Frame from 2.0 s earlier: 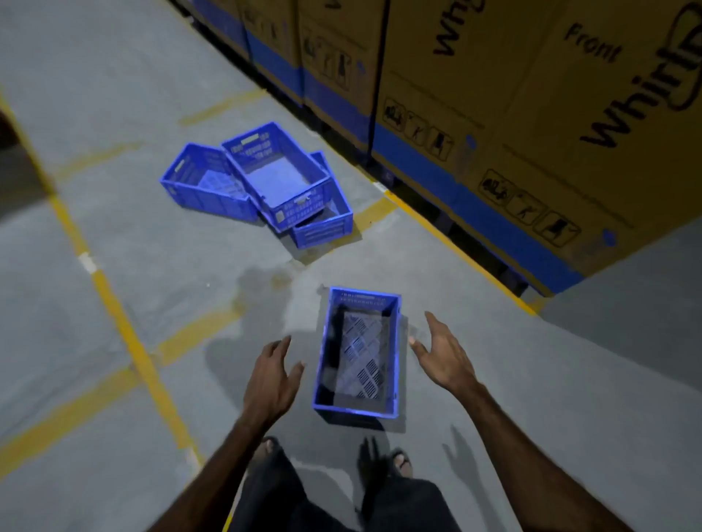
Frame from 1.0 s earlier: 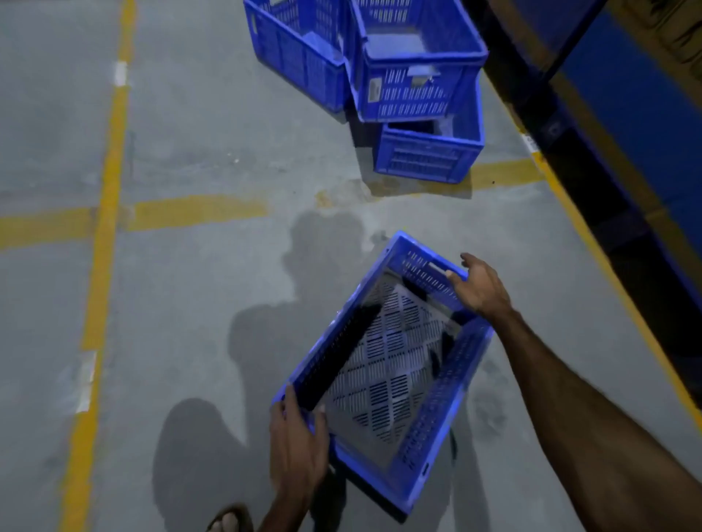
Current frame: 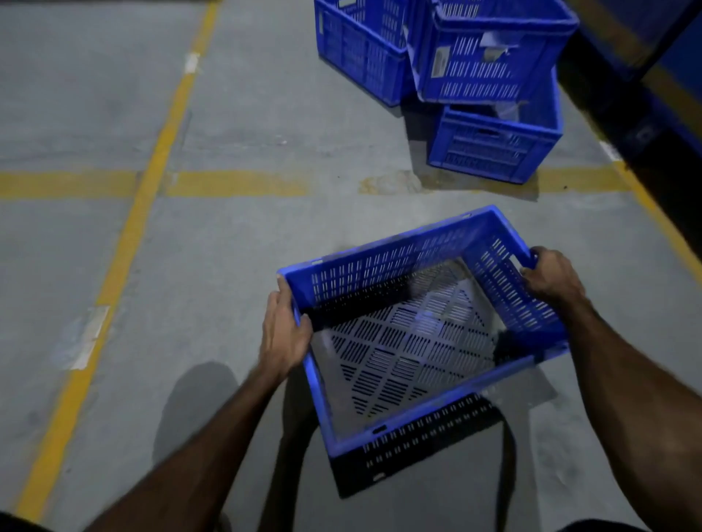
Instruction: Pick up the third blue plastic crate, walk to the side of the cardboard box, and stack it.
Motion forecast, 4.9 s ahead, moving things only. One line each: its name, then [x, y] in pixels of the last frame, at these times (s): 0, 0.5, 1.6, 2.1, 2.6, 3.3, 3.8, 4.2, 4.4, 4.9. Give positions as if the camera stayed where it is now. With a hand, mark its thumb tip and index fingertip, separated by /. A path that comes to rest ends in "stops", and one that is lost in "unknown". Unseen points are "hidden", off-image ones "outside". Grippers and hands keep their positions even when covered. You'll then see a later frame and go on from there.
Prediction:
blue plastic crate with lattice bottom: [422, 331] [414, 312] hidden hidden hidden hidden hidden hidden hidden hidden
left hand: [302, 316]/[278, 279] [299, 300]/[292, 276] unknown
right hand: [523, 273]/[530, 262] [532, 290]/[541, 285] unknown

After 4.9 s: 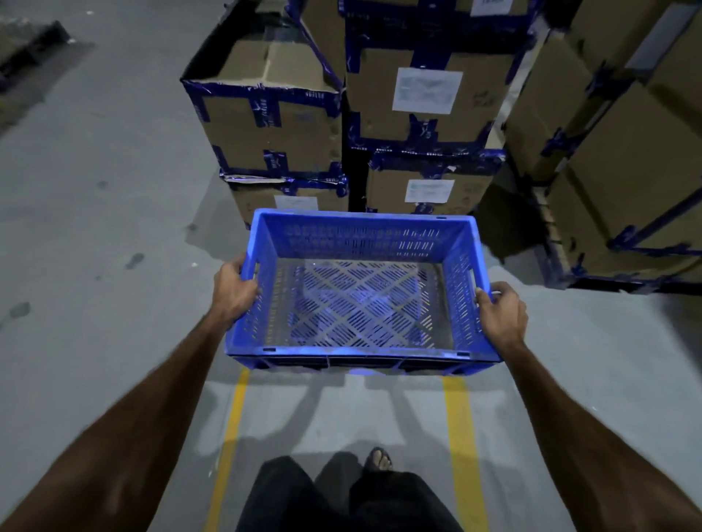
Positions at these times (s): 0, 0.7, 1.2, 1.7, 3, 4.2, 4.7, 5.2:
blue plastic crate with lattice bottom: [364, 292] [352, 274] [349, 281] [347, 286] [352, 287] [359, 290] stops
left hand: [255, 281]/[264, 262] [270, 272]/[277, 254] [283, 272]/[284, 260] [285, 278]/[286, 263] [297, 317]/[296, 319] [307, 318]/[303, 324] [300, 321]/[300, 324] [306, 317]/[300, 325]
right hand: [480, 292]/[485, 294] [434, 273]/[439, 274] [424, 278]/[429, 280] [421, 288]/[426, 289] [401, 322]/[407, 329] [410, 323]/[415, 326] stops

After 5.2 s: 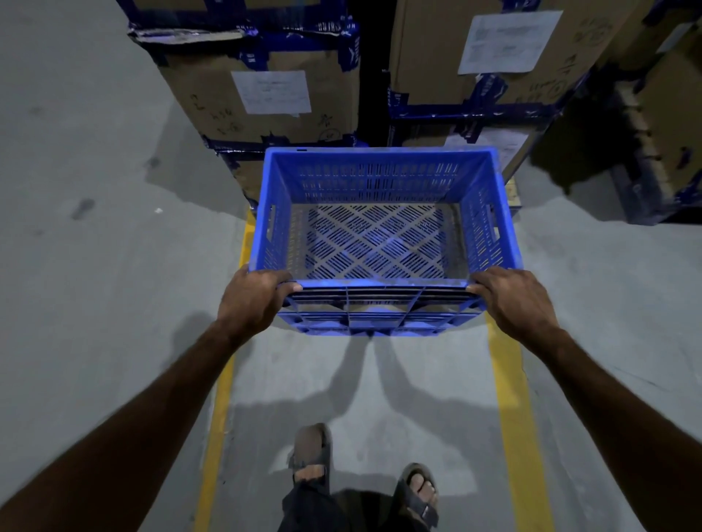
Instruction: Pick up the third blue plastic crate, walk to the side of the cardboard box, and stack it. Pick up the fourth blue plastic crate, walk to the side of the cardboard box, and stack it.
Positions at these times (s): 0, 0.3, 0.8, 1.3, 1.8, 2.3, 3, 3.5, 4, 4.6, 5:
left hand: [295, 279]/[285, 292] [294, 279]/[285, 292] [281, 257]/[274, 240] [295, 218]/[267, 191] [296, 220]/[268, 182] [298, 218]/[270, 181] [293, 230]/[270, 181] [285, 216]/[262, 178] [232, 237]/[210, 164] [310, 275]/[292, 153] unknown
right hand: [471, 281]/[478, 289] [472, 280]/[480, 290] [497, 247]/[503, 231] [472, 221]/[496, 196] [478, 220]/[496, 187] [477, 225]/[495, 186] [478, 226]/[497, 188] [488, 207]/[518, 176] [600, 285]/[648, 245] outside unknown

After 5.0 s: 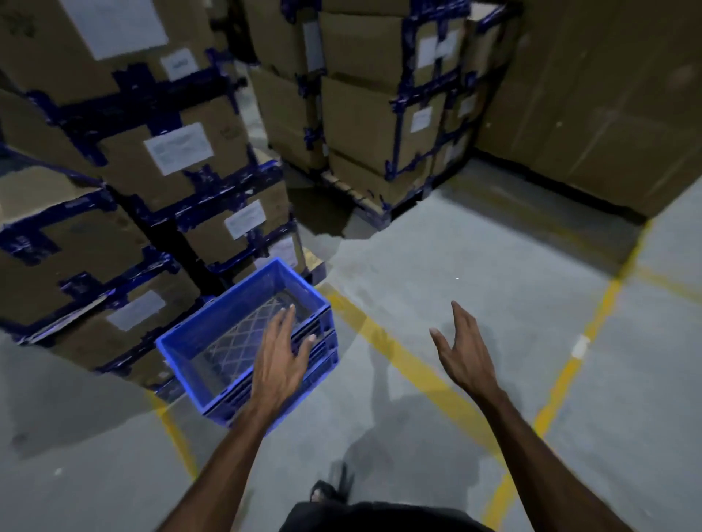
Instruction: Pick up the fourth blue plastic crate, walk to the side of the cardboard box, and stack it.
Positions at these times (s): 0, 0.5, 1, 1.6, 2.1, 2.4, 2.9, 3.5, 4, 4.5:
left hand: [311, 334]/[290, 307] [568, 377]/[555, 335] outside outside outside outside outside outside outside outside
right hand: [435, 328]/[456, 304] outside outside outside unknown

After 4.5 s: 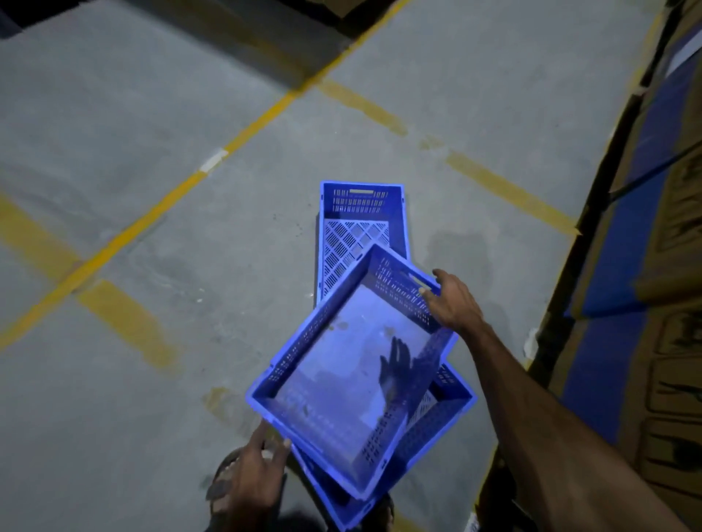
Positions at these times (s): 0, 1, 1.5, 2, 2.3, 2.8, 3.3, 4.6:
blue plastic crate with solid bottom: [356, 367] [362, 365] [360, 363] [347, 358] [279, 365] outside outside outside
left hand: [287, 440]/[272, 414] [283, 413]/[287, 422] [254, 391]/[261, 410] [159, 316]/[178, 301] outside/[22, 288] outside unknown
right hand: [423, 290]/[435, 274] [422, 281]/[428, 286] [438, 290]/[443, 299] [493, 344]/[490, 360] [490, 358]/[484, 377] [312, 239]/[309, 304] outside outside

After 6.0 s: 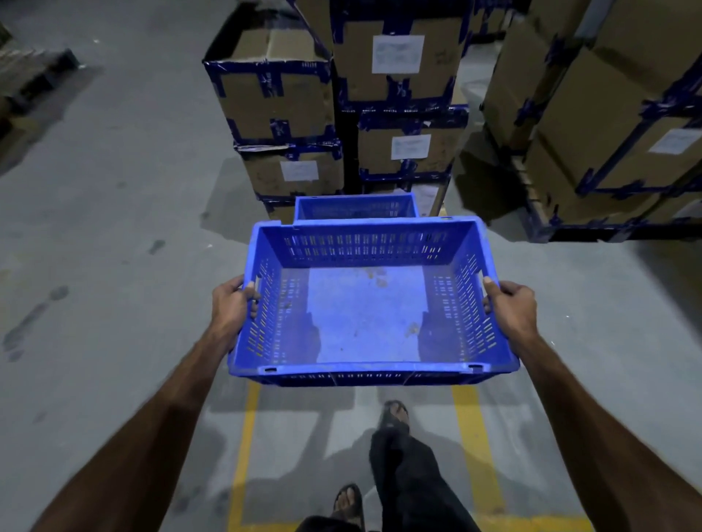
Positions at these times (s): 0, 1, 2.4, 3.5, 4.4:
blue plastic crate with solid bottom: [371, 302] [351, 196] [347, 188] [351, 196] [356, 195]
left hand: [251, 292]/[261, 285] [272, 191]/[277, 191] [306, 204]/[301, 210] [300, 214]/[294, 217] [310, 216]/[300, 221]
right hand: [486, 278]/[483, 295] [430, 182]/[428, 192] [412, 199]/[420, 196] [402, 217]/[406, 218] [413, 213]/[416, 213]

